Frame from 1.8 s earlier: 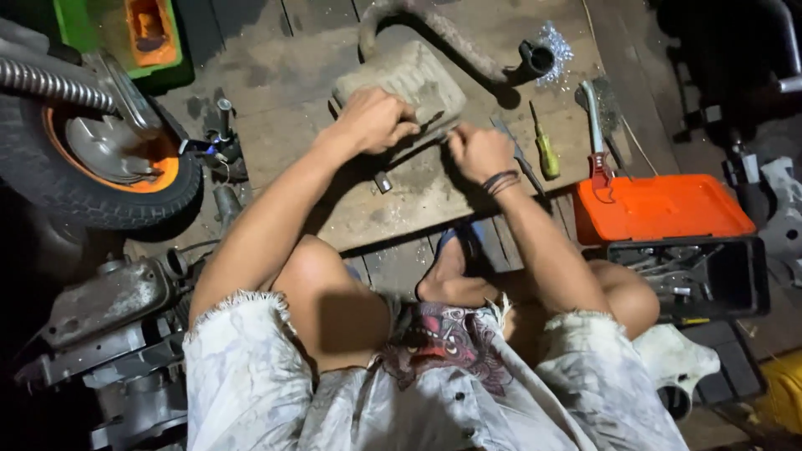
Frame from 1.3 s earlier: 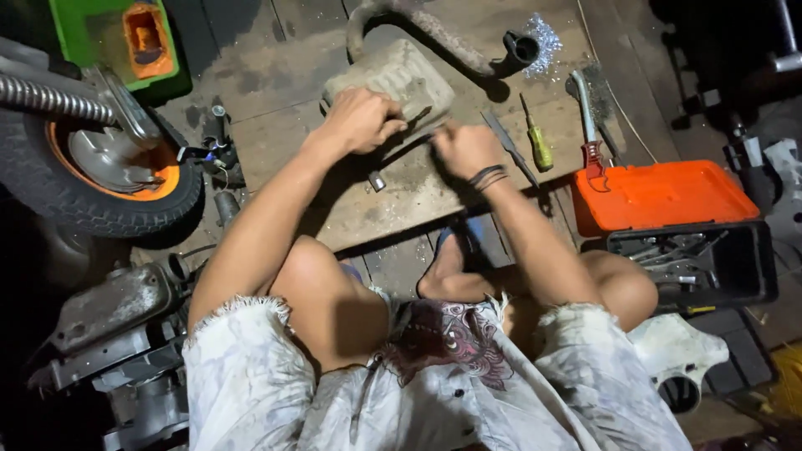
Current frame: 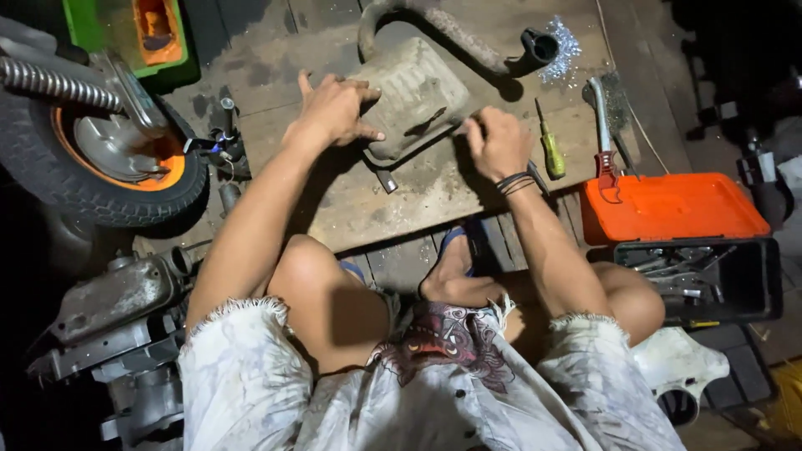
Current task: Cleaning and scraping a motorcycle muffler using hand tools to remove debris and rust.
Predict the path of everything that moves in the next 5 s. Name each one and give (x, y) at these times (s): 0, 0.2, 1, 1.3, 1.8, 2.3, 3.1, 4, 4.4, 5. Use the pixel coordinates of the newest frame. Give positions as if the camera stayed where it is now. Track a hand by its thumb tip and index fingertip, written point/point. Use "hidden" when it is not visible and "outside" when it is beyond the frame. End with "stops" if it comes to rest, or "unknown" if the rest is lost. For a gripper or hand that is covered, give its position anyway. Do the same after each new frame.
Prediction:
flat metal file: (535, 173) (535, 173) (535, 173) (535, 173) (535, 173) (535, 173) hidden (504, 129) (506, 118) (455, 139)
small wire brush: (460, 129) (417, 138) (421, 144) (450, 134) (421, 145) (441, 122) (458, 121) (568, 151) stops
left hand: (379, 140)/(377, 93) (378, 139)/(373, 95) (381, 138)/(374, 97) (380, 137)/(374, 97) (380, 138)/(374, 99) (378, 139)/(372, 92) (381, 139)/(372, 94) (405, 127)/(396, 123) (416, 126)/(412, 117) (421, 130)/(426, 116)
right hand: (472, 118)/(483, 127) (427, 134)/(438, 145) (424, 147)/(437, 148) (449, 129)/(461, 135) (428, 142)/(438, 145) (445, 115)/(458, 126) (468, 116)/(479, 119) (504, 148)/(518, 137) (508, 135)/(512, 127) (432, 152)/(439, 133)

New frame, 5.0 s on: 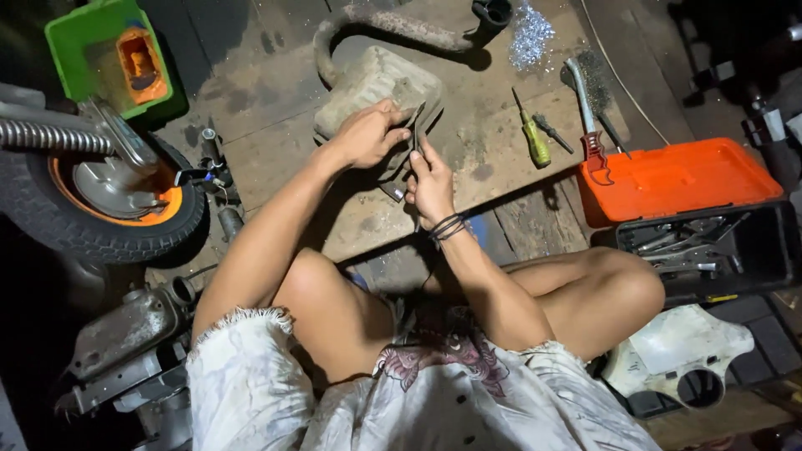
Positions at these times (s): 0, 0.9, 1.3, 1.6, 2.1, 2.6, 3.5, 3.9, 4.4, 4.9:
right hand: (417, 154)/(423, 135) (420, 146)/(427, 127) (420, 148)/(426, 131) (425, 140)/(430, 123) (424, 136)/(430, 120) (421, 143)/(428, 125) (421, 139)/(429, 122) (424, 140)/(428, 122) (425, 134)/(432, 119) (423, 143)/(427, 126)

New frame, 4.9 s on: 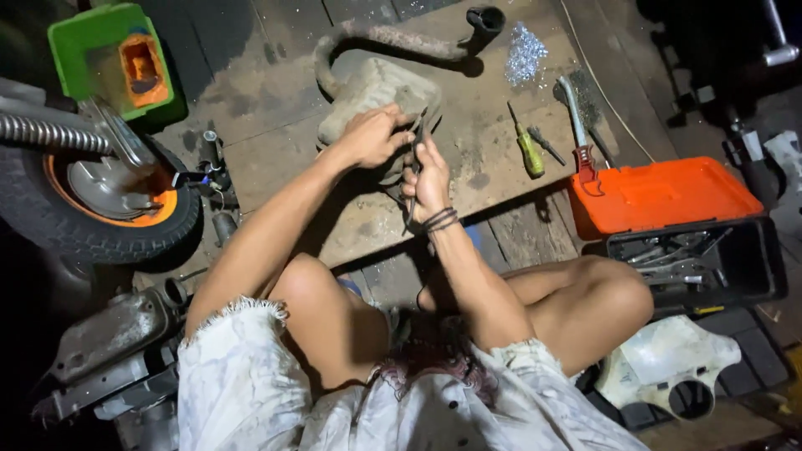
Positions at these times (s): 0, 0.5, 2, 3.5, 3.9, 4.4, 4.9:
flat metal file: (416, 144) (415, 150) (418, 170) (437, 160) (421, 165) (419, 149) (439, 142)
left hand: (410, 137)/(406, 130) (410, 137)/(404, 130) (404, 151)/(409, 133) (408, 148)/(403, 132) (386, 157)/(389, 125) stops
right hand: (423, 148)/(428, 132) (421, 145)/(427, 130) (426, 149)/(425, 151) (440, 133)/(443, 133) (425, 169)/(426, 155) (421, 159)/(425, 140) (436, 161)/(441, 131)

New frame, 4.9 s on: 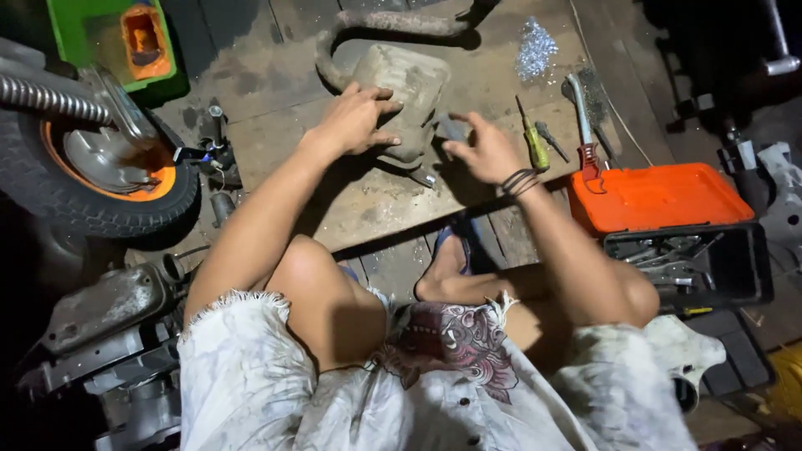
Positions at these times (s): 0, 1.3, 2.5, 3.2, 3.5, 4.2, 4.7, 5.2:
flat metal file: (452, 130) (438, 136) (432, 138) (442, 142) (440, 137) (438, 126) (454, 102) (450, 87)
left hand: (397, 142)/(399, 110) (386, 163)/(400, 107) (380, 161)/(398, 109) (384, 163)/(398, 109) (383, 160)/(399, 110) (392, 160)/(402, 106) (418, 164)/(416, 112) (420, 167)/(417, 115)
right hand: (449, 150)/(455, 119) (462, 151)/(450, 137) (459, 156)/(439, 132) (463, 159)/(450, 139) (462, 152)/(445, 133) (464, 149)/(452, 130) (469, 137)/(462, 114) (458, 111)/(460, 97)

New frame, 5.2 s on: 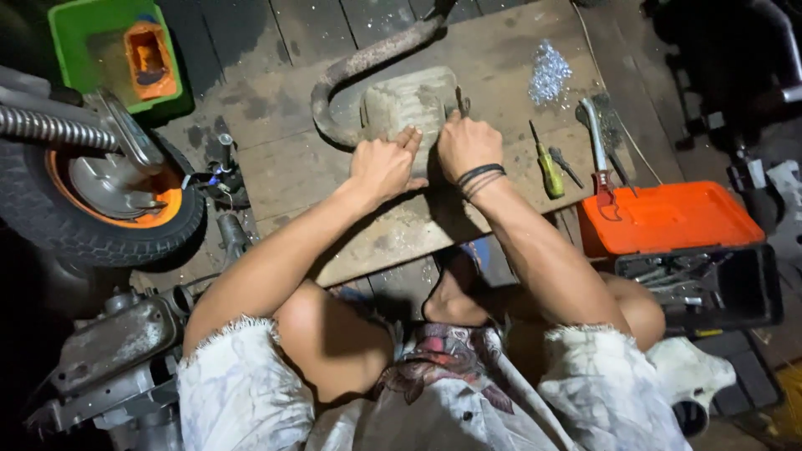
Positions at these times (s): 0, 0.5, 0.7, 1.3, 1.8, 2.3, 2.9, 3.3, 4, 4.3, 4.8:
flat metal file: (449, 111) (526, 107) (499, 150) (521, 170) stops
small wire brush: (564, 165) hidden hidden hidden (560, 158) (437, 181) (434, 162) (442, 177) (450, 163) (440, 167) (443, 168)
left hand: (420, 185)/(416, 134) (415, 175)/(405, 122) (402, 177)/(403, 132) (388, 176)/(396, 137) (372, 170)/(388, 133) (384, 172)/(388, 131) stops
right hand: (456, 130)/(458, 116) (529, 113)/(544, 103) (505, 179)/(516, 150) (532, 148)/(537, 142) (560, 167)/(567, 155) (445, 178)/(457, 175) (441, 171)/(450, 165) (450, 172)/(463, 170) (458, 155)/(470, 157) (447, 167)/(456, 162) (447, 169)/(456, 165)

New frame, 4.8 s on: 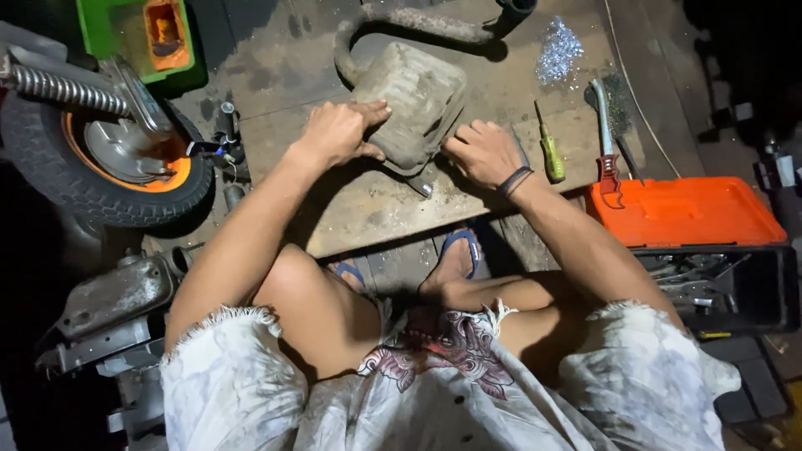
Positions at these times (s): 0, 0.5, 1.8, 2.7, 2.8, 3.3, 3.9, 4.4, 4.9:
small wire brush: (439, 148) (450, 136) (467, 122) (471, 109) (477, 108) (478, 107) (436, 154) (437, 147) (430, 156)
right hand: (446, 152)/(457, 148) (465, 139)/(474, 135) (479, 126)/(492, 126) (482, 108)/(490, 109) (487, 104)/(493, 104) (487, 108)/(504, 119) (451, 155)/(463, 150) (452, 153)/(462, 153) (443, 159)/(454, 158)

